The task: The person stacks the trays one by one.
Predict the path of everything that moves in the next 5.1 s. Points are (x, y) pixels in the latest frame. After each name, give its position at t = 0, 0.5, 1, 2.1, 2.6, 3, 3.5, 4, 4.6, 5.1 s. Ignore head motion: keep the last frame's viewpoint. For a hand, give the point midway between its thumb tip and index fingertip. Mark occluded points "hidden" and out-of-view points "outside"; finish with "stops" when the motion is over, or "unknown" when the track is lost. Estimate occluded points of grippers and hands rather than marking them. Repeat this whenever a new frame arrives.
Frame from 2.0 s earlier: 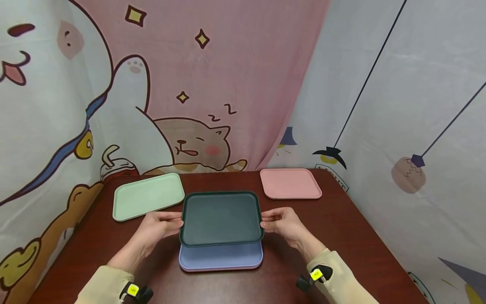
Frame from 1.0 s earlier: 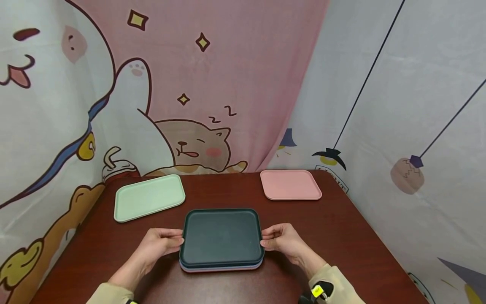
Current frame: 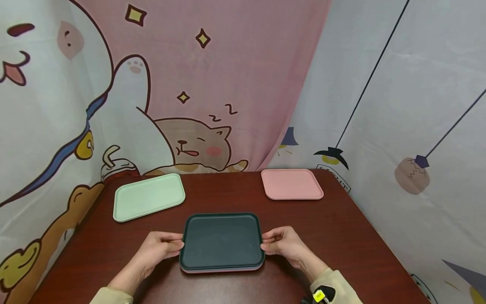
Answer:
left hand: (188, 242) (188, 243) (188, 244) (187, 243) (181, 235) (178, 228) (177, 220) (175, 217) (164, 212) (149, 210)
right hand: (266, 243) (266, 244) (266, 246) (267, 244) (271, 228) (266, 220) (262, 212) (259, 207) (252, 201) (239, 199)

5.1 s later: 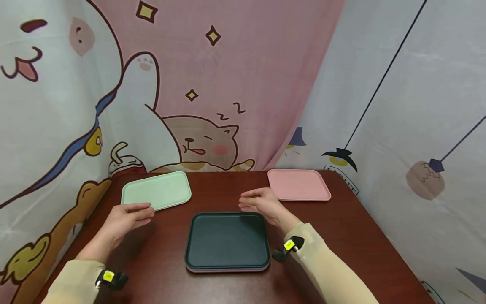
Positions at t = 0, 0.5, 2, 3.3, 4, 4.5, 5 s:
mint green tray: (156, 193) (156, 193) (156, 193) (157, 193) (164, 191) (181, 190) (204, 199)
left hand: (156, 208) (141, 206) (119, 207) (125, 205) (131, 200) (148, 198) (169, 206)
right hand: (246, 199) (230, 196) (204, 189) (196, 195) (205, 193) (224, 196) (247, 201)

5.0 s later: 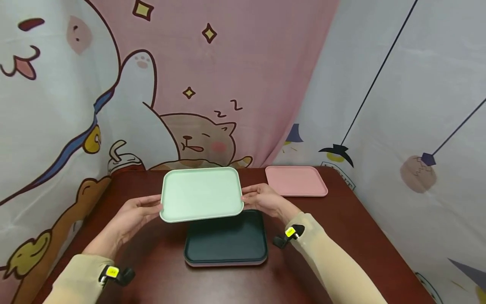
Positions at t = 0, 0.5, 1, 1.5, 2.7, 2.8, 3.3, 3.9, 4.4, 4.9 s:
mint green tray: (202, 194) (216, 202) (224, 208) (228, 217) (226, 230) stops
left hand: (167, 202) (182, 206) (189, 213) (193, 222) (193, 234) (193, 234) (192, 236) stops
right hand: (245, 196) (258, 205) (267, 213) (271, 223) (270, 235) stops

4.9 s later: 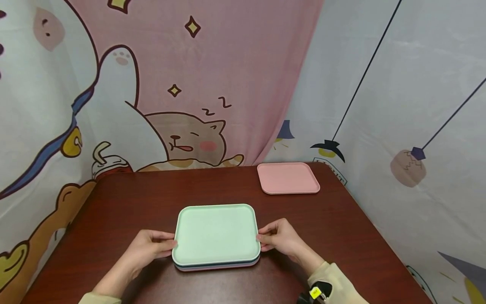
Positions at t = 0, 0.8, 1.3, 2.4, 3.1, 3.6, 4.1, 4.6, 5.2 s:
pink tray: (287, 178) (287, 178) (287, 178) (287, 178) (287, 178) (287, 177) (287, 177) (285, 174) (278, 172)
left hand: (181, 242) (184, 227) (196, 211) (236, 183) (260, 180) (266, 185) (267, 185) (261, 179) (251, 177)
right hand: (261, 238) (269, 229) (286, 210) (322, 181) (325, 181) (323, 183) (323, 183) (321, 181) (317, 180)

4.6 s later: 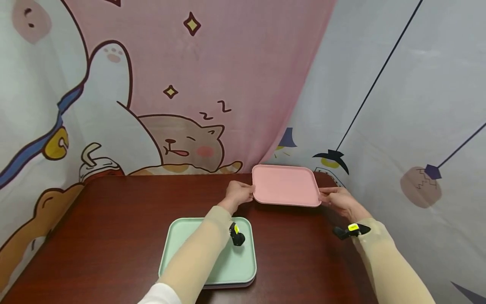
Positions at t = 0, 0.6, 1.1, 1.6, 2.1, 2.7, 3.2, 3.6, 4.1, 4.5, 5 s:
pink tray: (286, 186) (278, 184) (269, 185) (253, 193) (238, 203) (222, 216) (217, 224) (214, 230) (212, 239) (210, 245) (209, 246)
left hand: (260, 189) (249, 187) (237, 189) (218, 198) (200, 209) (184, 223) (178, 232) (176, 237) (174, 247) (173, 252) (171, 254)
right hand: (323, 193) (319, 194) (312, 195) (299, 202) (286, 213) (272, 225) (268, 233) (265, 240) (263, 249) (261, 254) (260, 257)

